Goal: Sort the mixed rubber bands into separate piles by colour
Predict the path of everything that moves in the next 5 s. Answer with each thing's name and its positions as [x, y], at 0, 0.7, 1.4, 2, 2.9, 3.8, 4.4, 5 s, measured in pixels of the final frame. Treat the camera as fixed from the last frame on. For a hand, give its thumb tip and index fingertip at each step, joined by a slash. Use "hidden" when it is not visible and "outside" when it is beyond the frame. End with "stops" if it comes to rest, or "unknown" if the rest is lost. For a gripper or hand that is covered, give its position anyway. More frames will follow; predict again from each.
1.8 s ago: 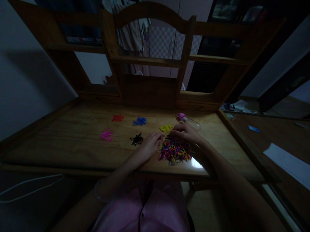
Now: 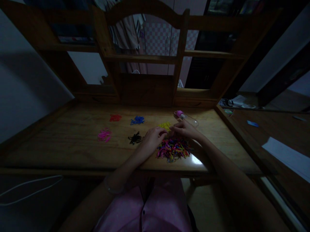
black rubber band: hidden hidden [166, 140] [162, 136] [136, 135] hidden hidden hidden
left hand: [166, 135]/[169, 135] [168, 140]/[168, 140] [166, 141]/[166, 141] [159, 139]/[161, 138] [135, 137]/[134, 136] [154, 135]/[157, 134] unknown
right hand: [171, 128]/[172, 136] [174, 119]/[176, 128] [170, 127]/[171, 130] [169, 134]/[169, 133] [170, 130]/[168, 130] [172, 131]/[166, 133] [177, 121]/[172, 127] [181, 116]/[174, 123]

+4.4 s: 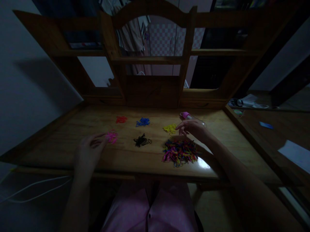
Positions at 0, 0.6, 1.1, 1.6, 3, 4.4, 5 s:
right hand: [184, 123]/[179, 130] [188, 118]/[181, 125] [188, 118]/[181, 125] [188, 119]/[182, 126] [185, 122]/[180, 127] stops

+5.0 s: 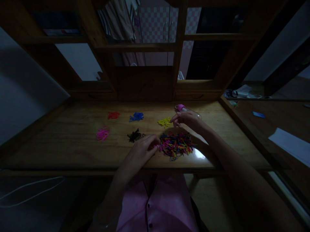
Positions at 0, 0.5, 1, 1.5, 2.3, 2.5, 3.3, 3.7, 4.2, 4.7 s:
pink rubber band: [159, 148] [162, 148] [156, 147] [99, 134] hidden hidden hidden hidden hidden hidden
left hand: [158, 146]/[161, 146] [162, 148]/[166, 148] [156, 149]/[158, 148] [98, 135]/[99, 132] [154, 148]/[161, 142] [157, 144]/[163, 140] [163, 137]/[166, 135] [164, 138]/[164, 139] [161, 135]/[162, 135] [160, 139]/[163, 137]

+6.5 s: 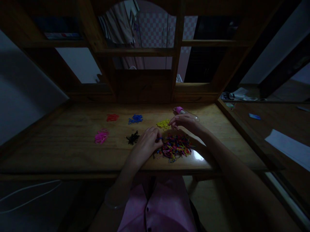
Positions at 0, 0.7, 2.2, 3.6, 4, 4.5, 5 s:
blue rubber band: [162, 140] [139, 123] hidden hidden hidden hidden hidden
red rubber band: hidden hidden hidden [165, 144] [163, 145] [120, 122] hidden
left hand: [160, 140]/[161, 139] [140, 127]/[140, 126] [172, 153]/[175, 155] [163, 146]/[166, 146] [162, 144]/[162, 144] [122, 120]/[118, 120] [108, 114]/[106, 113]

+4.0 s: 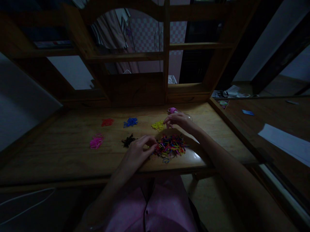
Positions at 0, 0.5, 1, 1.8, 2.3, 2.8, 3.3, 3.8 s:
red rubber band: [157, 146] [114, 126] hidden hidden hidden hidden hidden hidden
left hand: [156, 145]/[157, 145] [116, 124]/[112, 124] [102, 119]/[100, 118] [163, 147]/[166, 141] [167, 145]/[169, 142] [158, 140]/[160, 137] [158, 141]/[157, 138] [155, 140]/[159, 137]
right hand: [169, 117]/[165, 123] [169, 117]/[165, 124] [169, 118]/[166, 124] [169, 118]/[165, 124] [169, 117]/[165, 123] [164, 128]/[160, 127] [161, 133]/[161, 134] [166, 135]/[164, 130]

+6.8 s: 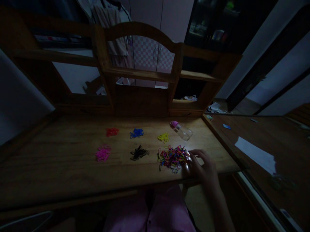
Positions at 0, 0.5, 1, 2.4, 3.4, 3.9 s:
pink rubber band: hidden hidden hidden [176, 147] [116, 153] [99, 149]
right hand: [193, 155]/[190, 154] [176, 152]/[175, 148] [180, 148]/[179, 148] [178, 146]/[176, 144] [122, 151]/[121, 148] [104, 148]/[100, 148]

